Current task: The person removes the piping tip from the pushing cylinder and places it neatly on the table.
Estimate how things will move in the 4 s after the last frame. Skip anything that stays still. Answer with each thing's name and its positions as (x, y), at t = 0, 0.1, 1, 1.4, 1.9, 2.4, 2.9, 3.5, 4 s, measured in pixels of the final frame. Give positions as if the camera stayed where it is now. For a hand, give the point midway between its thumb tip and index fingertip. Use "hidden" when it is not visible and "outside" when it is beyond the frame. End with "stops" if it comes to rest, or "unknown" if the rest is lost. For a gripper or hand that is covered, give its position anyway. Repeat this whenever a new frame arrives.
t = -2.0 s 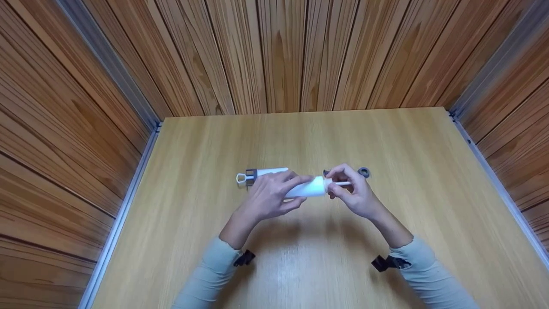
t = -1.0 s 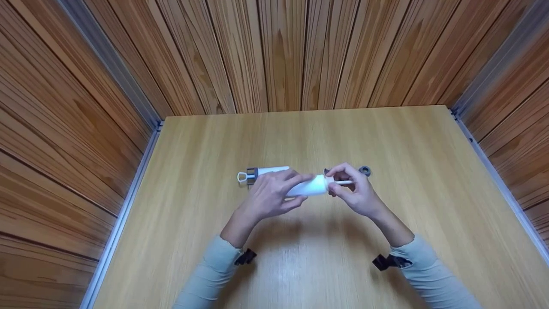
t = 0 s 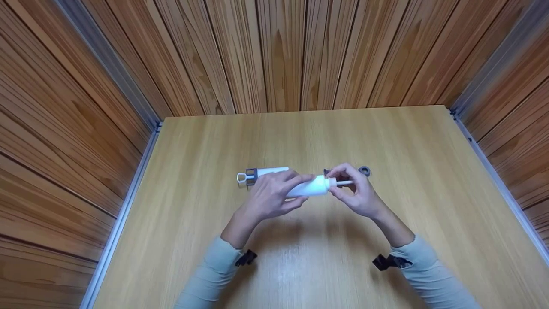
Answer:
white icing syringe cylinder with beige collar: (301, 187) (301, 187) (302, 187) (302, 186) (301, 186) (296, 189) (286, 191) (279, 193) (275, 196)
beige screw ring: (332, 183) (332, 183) (332, 183) (334, 183) (334, 183) (337, 184) (342, 181) stops
left hand: (315, 189) (315, 188) (315, 189) (315, 188) (312, 189) (306, 191) (297, 193) (290, 196) (286, 198)
right hand: (333, 183) (333, 184) (335, 184) (336, 185) (340, 186) (345, 185) (350, 184) stops

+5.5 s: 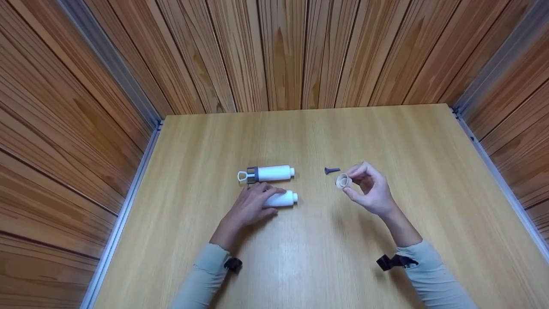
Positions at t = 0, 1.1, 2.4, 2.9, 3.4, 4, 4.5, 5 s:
long beige piping tip: (344, 182) (347, 182) (340, 180) (334, 179) (329, 179) (326, 181) stops
beige screw ring: (343, 182) (341, 180) (331, 175) (325, 175) (320, 175) (316, 177) stops
left hand: (285, 202) (287, 194) (305, 177) (313, 175) stops
right hand: (351, 184) (348, 181) (337, 178) (331, 177) (326, 177) (321, 180) (322, 180) (327, 180)

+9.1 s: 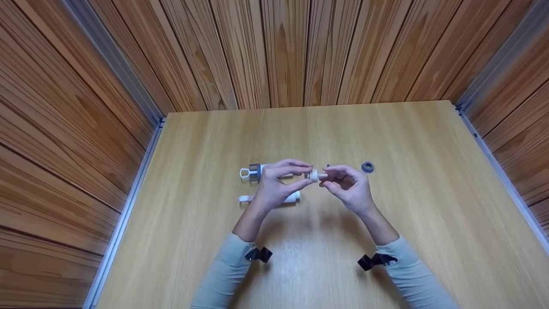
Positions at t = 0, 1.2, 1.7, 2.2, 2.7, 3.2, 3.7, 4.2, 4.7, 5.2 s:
long beige piping tip: (321, 176) (323, 176) (322, 175) (320, 174) (326, 172) (337, 168) (348, 168) (352, 173) (348, 181) (345, 188)
beige screw ring: (314, 176) (320, 175) (323, 173) (330, 171) (346, 170) (360, 168) (370, 167) (374, 168) (377, 174) (377, 182)
left hand: (315, 176) (318, 177) (318, 178) (316, 177) (321, 175) (333, 172) (344, 171) (349, 175) (347, 182) (344, 188)
right hand: (329, 178) (327, 177) (330, 175) (336, 173) (352, 172) (364, 170) (376, 168) (380, 170) (384, 177) (384, 184)

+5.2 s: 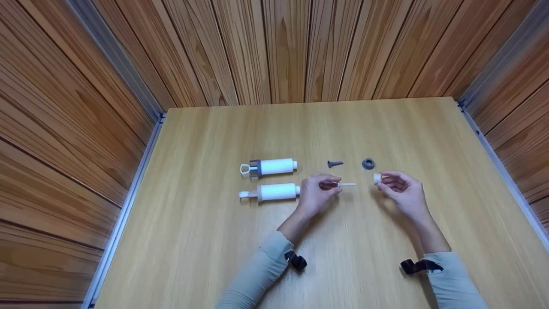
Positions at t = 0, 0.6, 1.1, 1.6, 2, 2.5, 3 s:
beige screw ring: (377, 179) (375, 185) (375, 191) stops
right hand: (384, 181) (382, 186) (379, 191) (380, 193) (380, 193) (381, 193) (384, 185)

